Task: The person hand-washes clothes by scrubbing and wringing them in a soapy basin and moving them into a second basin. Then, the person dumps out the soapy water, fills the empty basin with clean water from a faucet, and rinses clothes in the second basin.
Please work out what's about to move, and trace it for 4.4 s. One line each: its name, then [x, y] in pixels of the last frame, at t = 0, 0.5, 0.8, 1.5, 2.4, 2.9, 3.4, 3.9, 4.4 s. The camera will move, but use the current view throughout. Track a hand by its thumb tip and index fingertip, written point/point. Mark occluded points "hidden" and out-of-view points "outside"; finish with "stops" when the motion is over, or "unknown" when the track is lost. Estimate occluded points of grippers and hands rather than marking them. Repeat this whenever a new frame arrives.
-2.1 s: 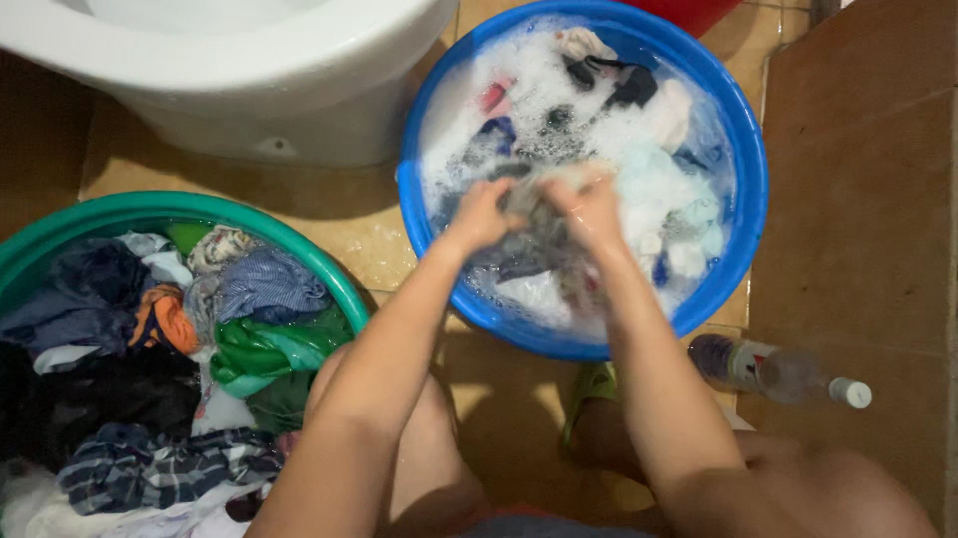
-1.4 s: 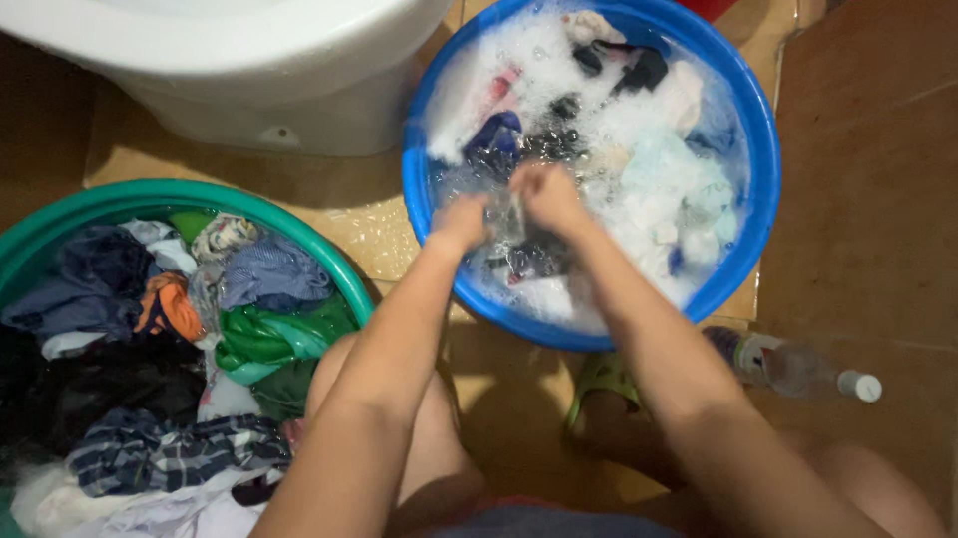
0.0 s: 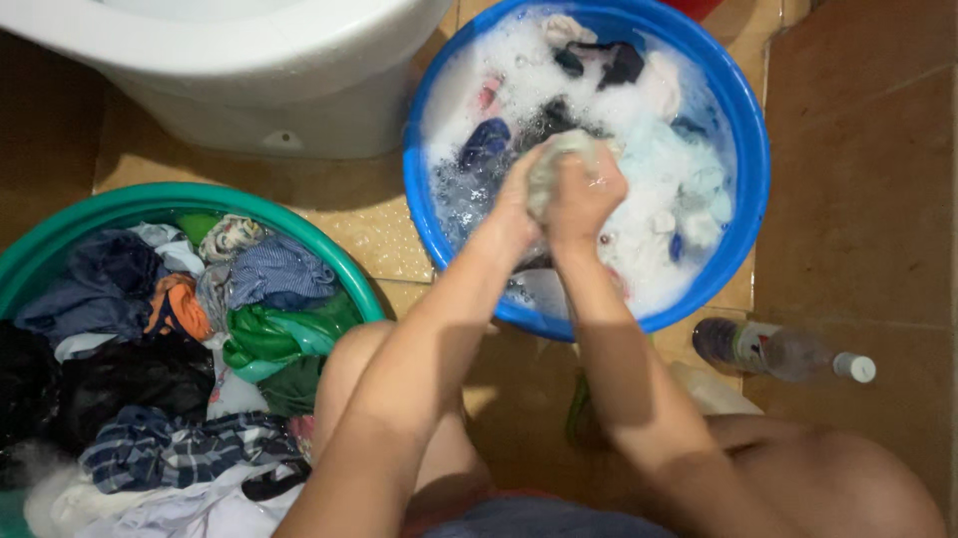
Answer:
beige garment: [557, 161] [470, 177] [319, 264] [242, 243] [280, 263] stops
red plaid garment: [488, 94] [488, 94] [488, 94] [488, 94] [515, 193] [573, 172] [556, 211] [604, 167] [567, 196]
left hand: [548, 143]/[561, 147] [474, 146]/[490, 146] [298, 214]/[263, 202] [329, 223]/[320, 218] [513, 202]/[514, 184] [506, 128]/[504, 137] [512, 178]/[504, 172] [519, 136]/[509, 142] [558, 240]/[535, 185]
right hand: [590, 155]/[575, 141] [474, 180]/[472, 177] [380, 253]/[335, 217] [526, 200]/[515, 183] [534, 201]/[542, 185] [642, 146]/[636, 161] [573, 188]/[561, 195] [699, 125]/[689, 127] [600, 172]/[580, 174]

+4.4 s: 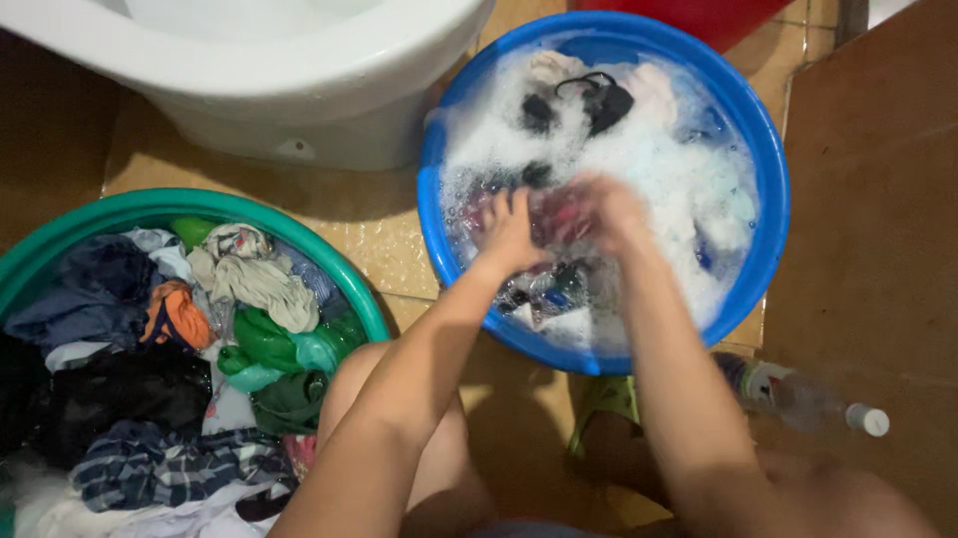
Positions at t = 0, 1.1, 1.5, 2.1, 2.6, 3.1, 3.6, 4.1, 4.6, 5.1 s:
red plaid garment: [557, 214] [566, 179] [566, 164] [521, 185] [263, 281] stops
left hand: [546, 257]/[525, 200] [573, 164]/[557, 147] [560, 116]/[569, 117] [517, 167]/[529, 183] [181, 332]/[112, 346] [170, 348]/[142, 363] [197, 370]/[193, 379] [176, 427]/[118, 444] outside outside
right hand: [591, 193]/[571, 193] [612, 140]/[575, 141] [608, 141]/[575, 131] [482, 190]/[503, 186] [252, 305]/[217, 263] [295, 288]/[263, 258] [209, 398]/[149, 388] [175, 417]/[136, 416] outside outside

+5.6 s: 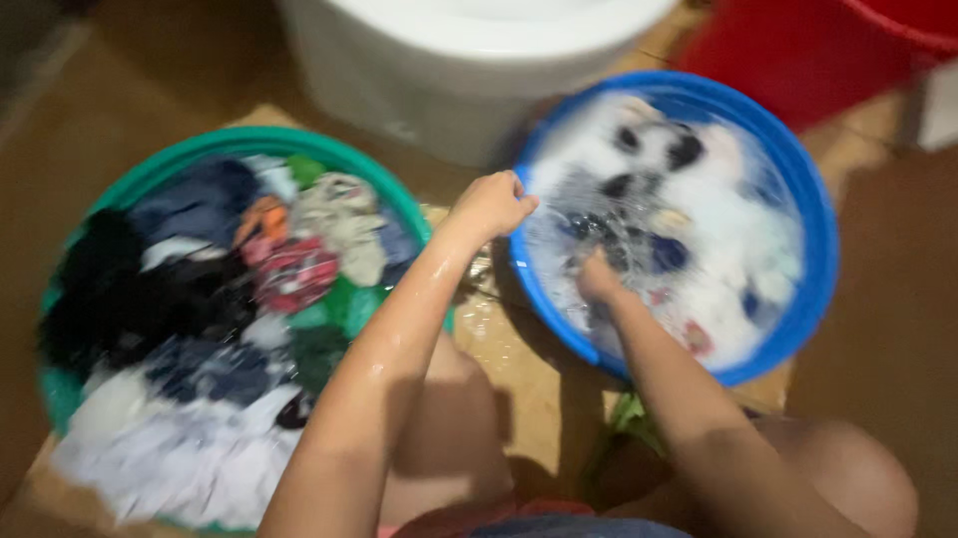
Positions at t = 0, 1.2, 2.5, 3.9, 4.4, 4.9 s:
white garment with red and blue stripes: hidden [644, 228] [359, 233] stops
small dark blue garment: [666, 254] hidden [657, 206] [627, 201] [410, 198] hidden
black garment with white tag: [677, 146] [677, 146] [677, 146] [677, 146] [664, 174] [663, 202]
left hand: [533, 202]/[514, 200] [628, 194]/[641, 208] [598, 177]/[587, 175] [608, 180]/[612, 197] [424, 175]/[395, 169] [628, 186]/[605, 189]
right hand: [577, 272]/[579, 262] [687, 206]/[679, 205] [663, 206]/[648, 201] [627, 186]/[620, 199] [591, 200]/[618, 169] [690, 203]/[686, 197]

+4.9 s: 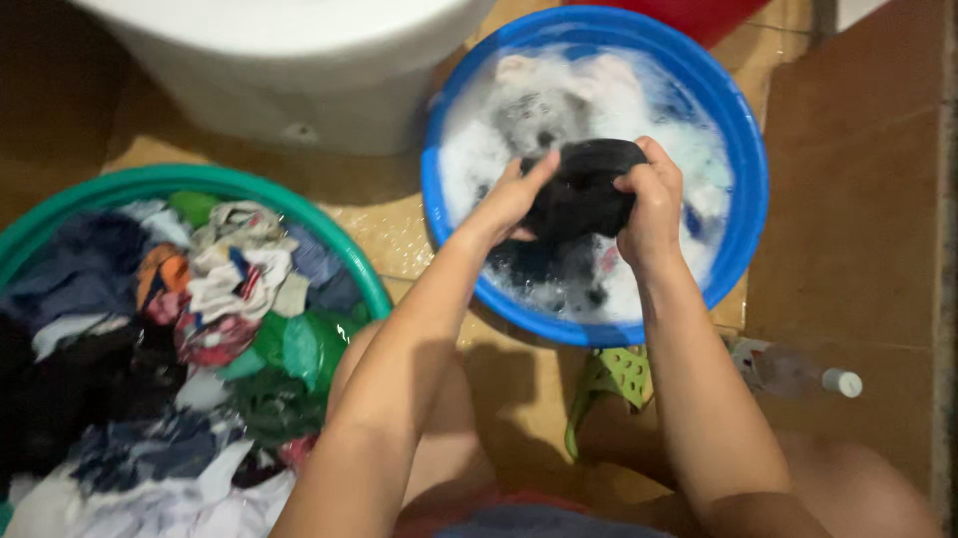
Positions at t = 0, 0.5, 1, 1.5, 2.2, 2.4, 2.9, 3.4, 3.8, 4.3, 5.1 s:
black garment with white tag: [581, 188] [547, 229] [542, 169] [521, 174] [553, 188] [543, 240] [621, 184] [563, 235] [721, 200] [600, 191] [589, 182]
left hand: [545, 164]/[527, 164] [531, 224]/[514, 190] [535, 191]/[520, 175] [507, 127]/[494, 121] [528, 205]/[524, 167] [535, 235]/[536, 196] [500, 143]/[503, 140] [548, 246]/[550, 226] [612, 165]/[615, 129] [568, 146]/[589, 150] [568, 126]/[601, 144]
right hand: [616, 180]/[612, 171] [560, 233]/[553, 222] [541, 218]/[568, 174] [557, 240]/[575, 209] [569, 228]/[581, 176] [554, 226]/[562, 196] [712, 167]/[719, 133] [588, 204]/[582, 196] [895, 210]/[853, 208] [698, 175]/[669, 155] [667, 144]/[638, 139]

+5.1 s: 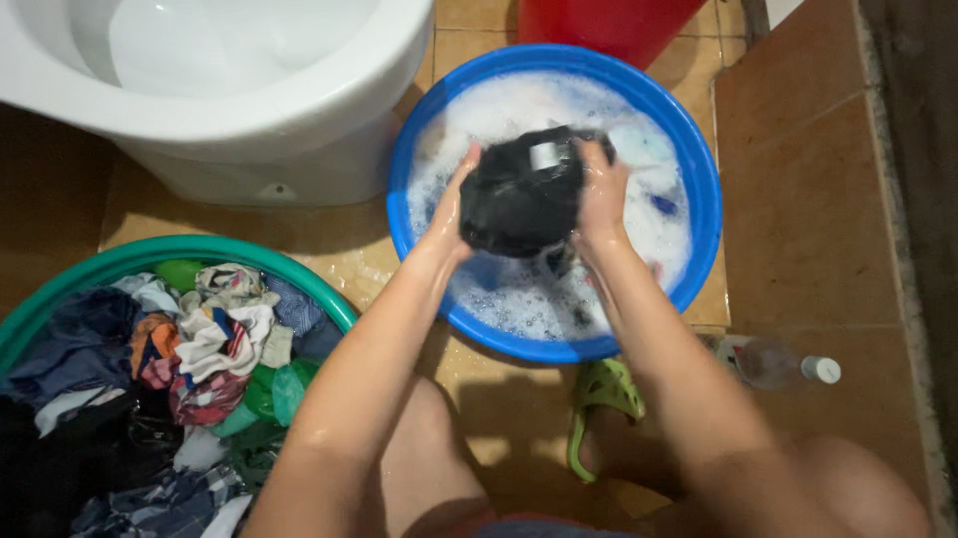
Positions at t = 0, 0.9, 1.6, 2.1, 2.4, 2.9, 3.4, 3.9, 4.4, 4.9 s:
black garment with white tag: [527, 191] [370, 247] [235, 333] stops
light grey underwear: hidden hidden hidden [533, 193] [520, 204] [528, 173] [534, 193] [544, 178] [504, 145] [480, 155]
left hand: [480, 146]/[521, 155] [407, 183]/[406, 198] [354, 209]/[343, 214] [513, 170]/[507, 172] [505, 202]/[494, 191] [520, 168]/[507, 151] [512, 175]/[492, 183] [525, 147]/[535, 154] [524, 135]/[520, 133] [488, 145]/[495, 147]
right hand: [580, 143]/[554, 143] [377, 299]/[369, 269] [540, 205]/[554, 170] [566, 162]/[573, 166] [536, 208]/[535, 208] [559, 143]/[569, 142] [560, 166]/[560, 171] [588, 141]/[566, 144] [534, 141]/[541, 135] [502, 141]/[513, 149]

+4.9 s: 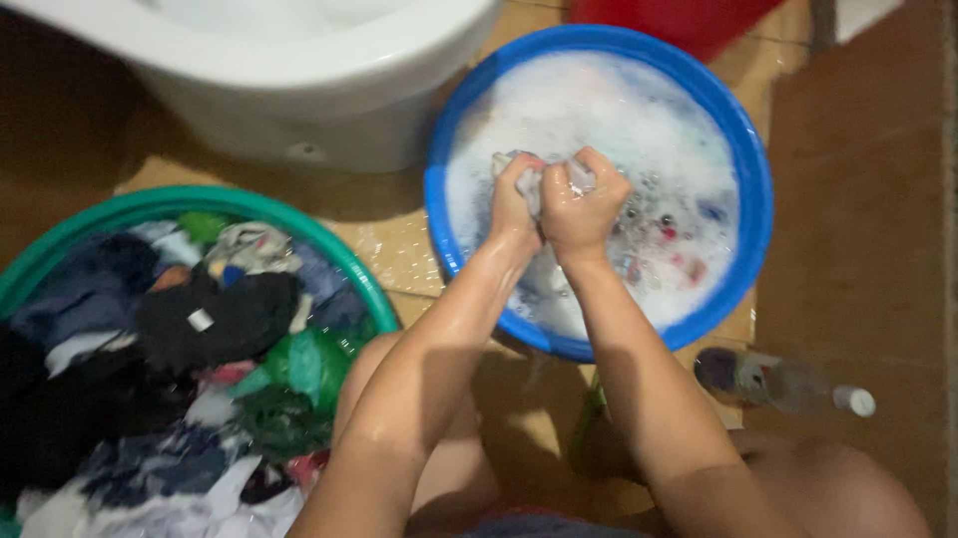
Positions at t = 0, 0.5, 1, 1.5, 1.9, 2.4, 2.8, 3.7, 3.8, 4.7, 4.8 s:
light grey underwear: [542, 179] [196, 303] [180, 340] [261, 359] stops
small white cloth: hidden [553, 259] [548, 257] [518, 218] [555, 179] [543, 208] [588, 188] [541, 171] [453, 172] [305, 253] [305, 253]
dark blue patterned garment: hidden hidden hidden hidden hidden hidden hidden hidden hidden [573, 205] [565, 233]
left hand: [529, 161]/[535, 165] [137, 259]/[121, 310] [325, 219]/[288, 211] [343, 246]/[338, 252] [509, 162]/[519, 173] [522, 220]/[521, 192] [565, 225]/[556, 168] [501, 136]/[519, 151] [405, 132]/[434, 155] [572, 206]/[583, 210] [556, 206]/[566, 208]
right hand: [556, 165]/[565, 175] [287, 239]/[294, 218] [547, 252]/[551, 248] [548, 225]/[561, 208] [569, 159]/[573, 161] [557, 231]/[559, 227] [620, 174]/[597, 169] [565, 136]/[554, 148] [483, 146]/[472, 154] [579, 200]/[599, 193] [574, 222]/[589, 212]

